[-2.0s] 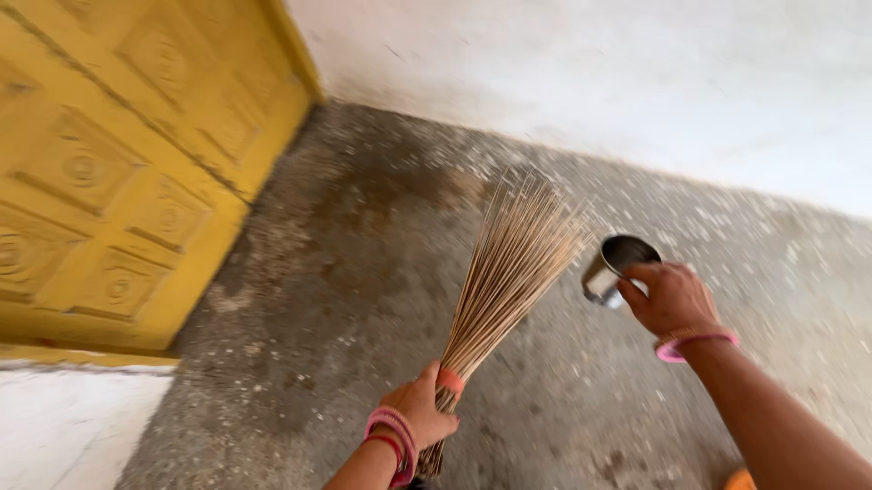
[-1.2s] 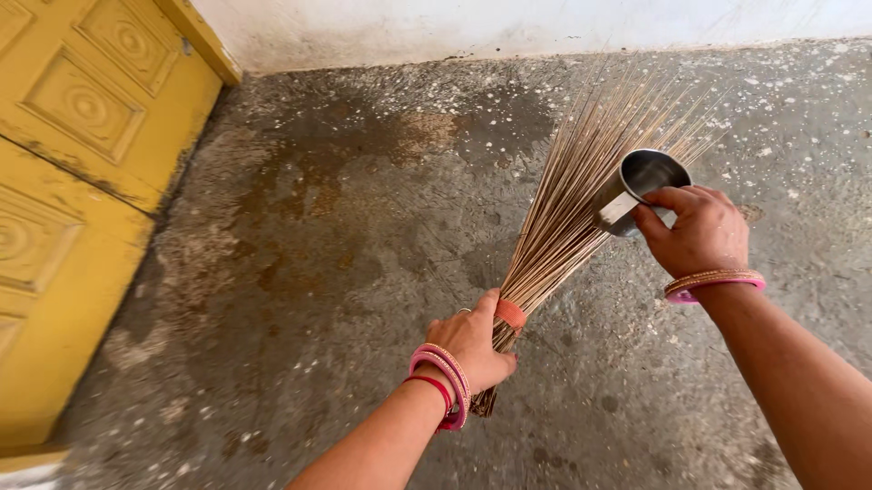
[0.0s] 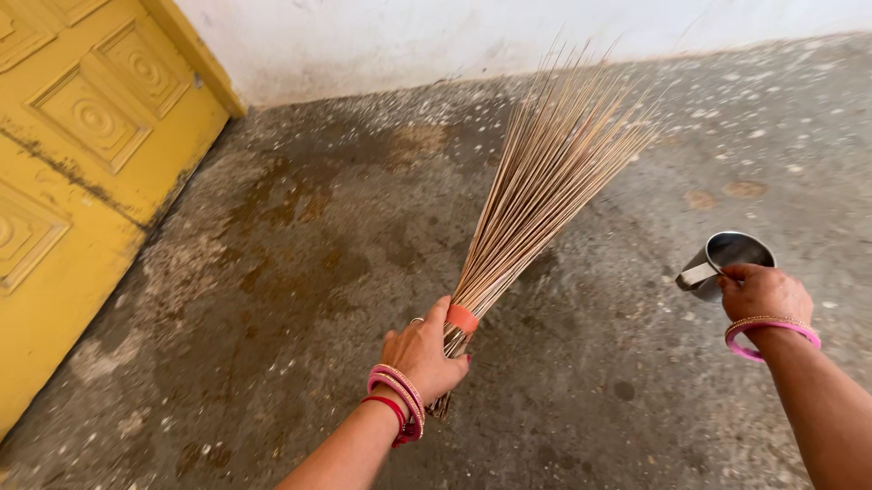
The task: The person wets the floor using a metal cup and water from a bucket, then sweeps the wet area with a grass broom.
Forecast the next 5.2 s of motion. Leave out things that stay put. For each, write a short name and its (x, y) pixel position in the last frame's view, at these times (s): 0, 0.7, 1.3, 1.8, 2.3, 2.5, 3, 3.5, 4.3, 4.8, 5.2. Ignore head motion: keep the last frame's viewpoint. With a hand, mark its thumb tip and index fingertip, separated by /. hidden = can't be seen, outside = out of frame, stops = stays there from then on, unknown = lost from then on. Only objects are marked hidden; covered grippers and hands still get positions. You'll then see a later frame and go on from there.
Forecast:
grass broom: (520, 229) (471, 224) (402, 181) (384, 241) (359, 245) (356, 248) (318, 315) (366, 240) (413, 241) (507, 208) (384, 249)
metal cup: (725, 264) (681, 290) stops
left hand: (464, 361)/(441, 296) (466, 352)/(426, 304) (429, 242)/(425, 238) (380, 286)/(406, 294) (345, 289)/(374, 313) (323, 263)/(339, 290) (304, 272)/(320, 289) (317, 277)/(332, 280) (323, 265)/(338, 268) (309, 281)/(324, 285) (288, 291)/(303, 294)
right hand: (724, 284)/(727, 274) (597, 270)/(600, 249) (419, 222)/(427, 219) (408, 297)/(424, 288) (369, 313)/(381, 313) (386, 300)/(403, 284) (409, 339)/(411, 309) (435, 300)/(405, 292) (428, 270)/(456, 270) (509, 246)/(526, 266) (419, 284)/(440, 282)

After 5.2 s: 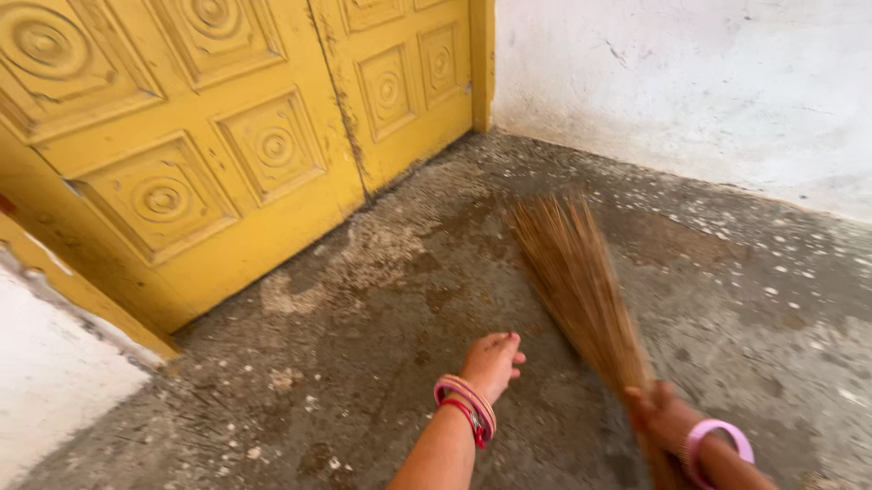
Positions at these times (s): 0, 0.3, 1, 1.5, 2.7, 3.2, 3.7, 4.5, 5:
grass broom: (599, 327) (594, 325) (478, 320) (492, 328) (506, 224) (728, 298) (699, 295) (697, 320) (730, 397)
left hand: (516, 335)/(520, 342) (483, 335)/(488, 343) (447, 323)/(454, 333) (459, 330)/(464, 340) (517, 297)/(475, 260) (708, 389)/(682, 337) (663, 388)/(641, 325) (646, 409)/(636, 367) outside/(631, 428)
right hand: (632, 391)/(651, 399) (593, 367)/(618, 382) (539, 341)/(564, 346) (550, 367)/(578, 373) (653, 309)/(625, 331) (820, 348)/(775, 363) outside/(852, 388) (789, 409)/(784, 415) (681, 432)/(701, 461)

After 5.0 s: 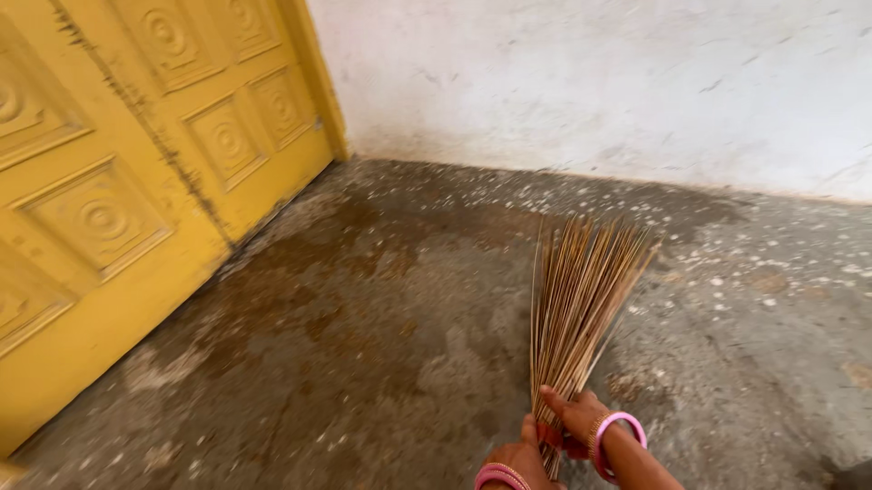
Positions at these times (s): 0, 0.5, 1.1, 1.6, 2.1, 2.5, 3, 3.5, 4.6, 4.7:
grass broom: (570, 347) (537, 360) (515, 394) (407, 434) (389, 432) (312, 485) outside outside (627, 382) (636, 377)
left hand: (532, 458)/(501, 401) (468, 469)/(452, 449) (443, 458)/(435, 451) (369, 452)/(368, 457) outside outside outside (279, 477)/(274, 475) (402, 470)/(391, 461) (387, 478)/(377, 471)
right hand: (541, 390)/(567, 410) (559, 417)/(586, 405) (557, 466)/(582, 421) outside/(473, 452) outside/(452, 445) outside/(378, 460) outside outside (645, 450)/(684, 446) (635, 440)/(673, 449)

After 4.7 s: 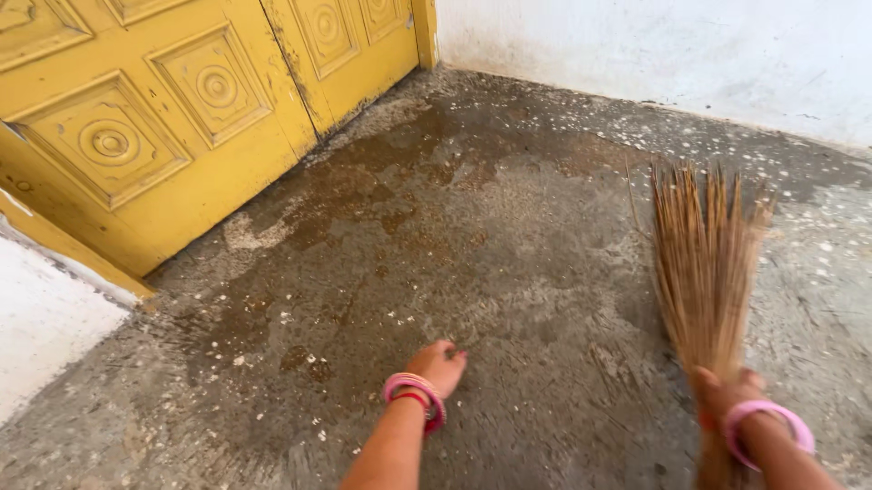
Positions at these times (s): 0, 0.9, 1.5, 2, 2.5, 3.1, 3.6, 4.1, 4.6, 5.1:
grass broom: (708, 313) (578, 298) (566, 283) (651, 296) (552, 253) (664, 291) (705, 261) (781, 121) outside outside
left hand: (463, 354)/(450, 349) (492, 304)/(480, 303) (582, 354)/(556, 341) (582, 380)/(588, 336) (523, 312)/(510, 310) (594, 369)/(602, 310) (616, 338)/(627, 269) (666, 215)/(669, 143) (814, 259)/(860, 167) outside
right hand: (695, 367)/(729, 382) (591, 348)/(623, 330) (589, 318)/(572, 326) (636, 295)/(642, 309) (655, 309)/(658, 317) (843, 374)/outside (824, 321)/(840, 334) outside outside outside

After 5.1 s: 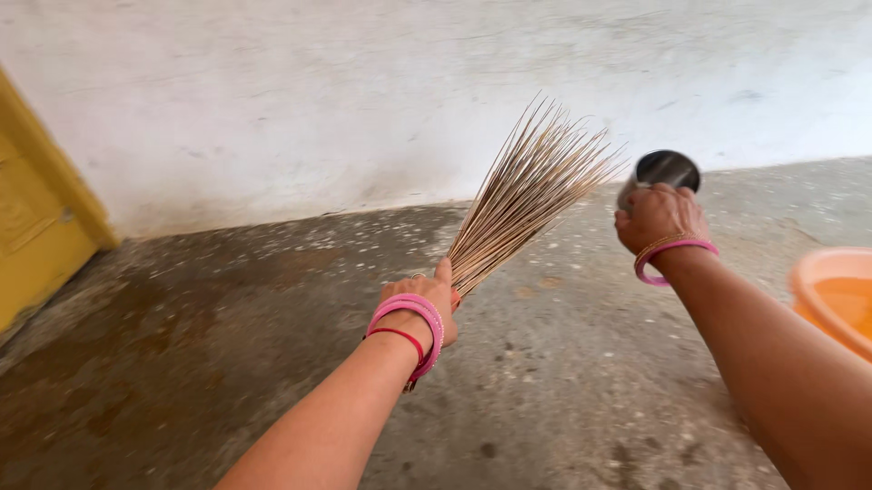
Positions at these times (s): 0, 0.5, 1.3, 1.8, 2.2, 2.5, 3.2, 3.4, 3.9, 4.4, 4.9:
grass broom: (490, 238) (656, 254) (664, 278) (603, 286) (461, 295) (425, 310) (517, 302) (567, 313) (570, 326) (531, 331) (534, 357)
metal cup: (659, 181) outside outside outside (676, 254) (608, 265) (790, 211) outside outside outside hidden
left hand: (439, 319)/(438, 261) (597, 329)/(591, 263) (611, 358)/(600, 292) (567, 367)/(548, 311) (446, 368)/(423, 326) (411, 381)/(388, 345) (493, 378)/(474, 331) (540, 387)/(519, 334) (545, 406)/(523, 350) (521, 402)/(493, 367) (531, 384)/(531, 415)
right hand: (618, 215)/(629, 211) (849, 277)/(858, 274) (861, 342)/(856, 344) (864, 256)/(859, 258) (668, 262)/(659, 258) (584, 258)/(586, 260) (746, 234)/(764, 242) (812, 275)/(848, 278) (840, 304)/(870, 305) (654, 303)/(655, 302) (528, 405)/(550, 403)

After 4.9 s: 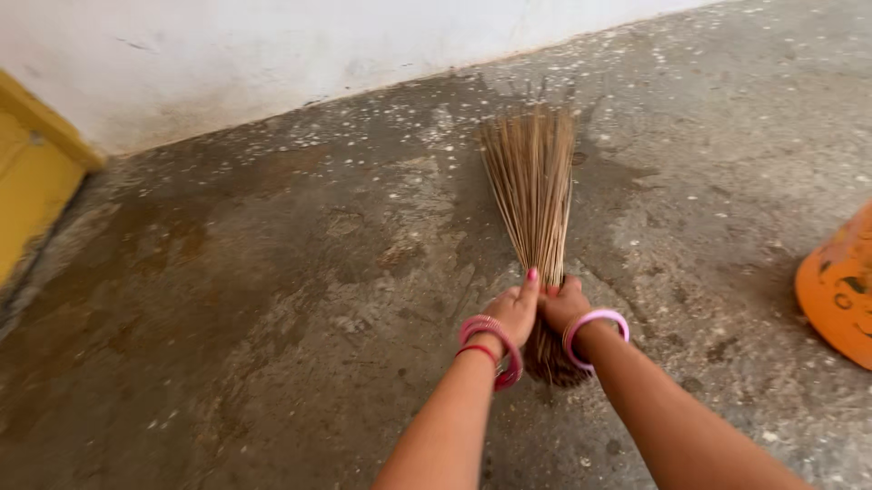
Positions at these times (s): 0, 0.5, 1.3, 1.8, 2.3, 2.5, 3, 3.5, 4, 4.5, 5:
grass broom: (541, 238) (664, 248) (571, 223) (506, 241) (499, 213) (427, 236) (575, 183) (527, 166) (550, 140) (544, 179) (615, 179)
left hand: (530, 270)/(533, 299) (530, 256)/(526, 279) (471, 241)/(471, 267) (487, 243)/(476, 253) (479, 229)/(467, 239) (488, 233)/(476, 240) (476, 252)/(467, 256) (457, 235)/(450, 239) (430, 216)/(426, 221) (457, 224)/(452, 231) (461, 229)/(455, 235)
right hand: (532, 289)/(561, 284) (646, 304)/(671, 311) (570, 278)/(588, 285) (538, 288)/(557, 265) (513, 263)/(532, 251) (479, 286)/(485, 244) (592, 228)/(611, 208) (535, 196)/(547, 194) (562, 167)/(572, 165) (563, 212)/(580, 197) (603, 218)/(621, 221)

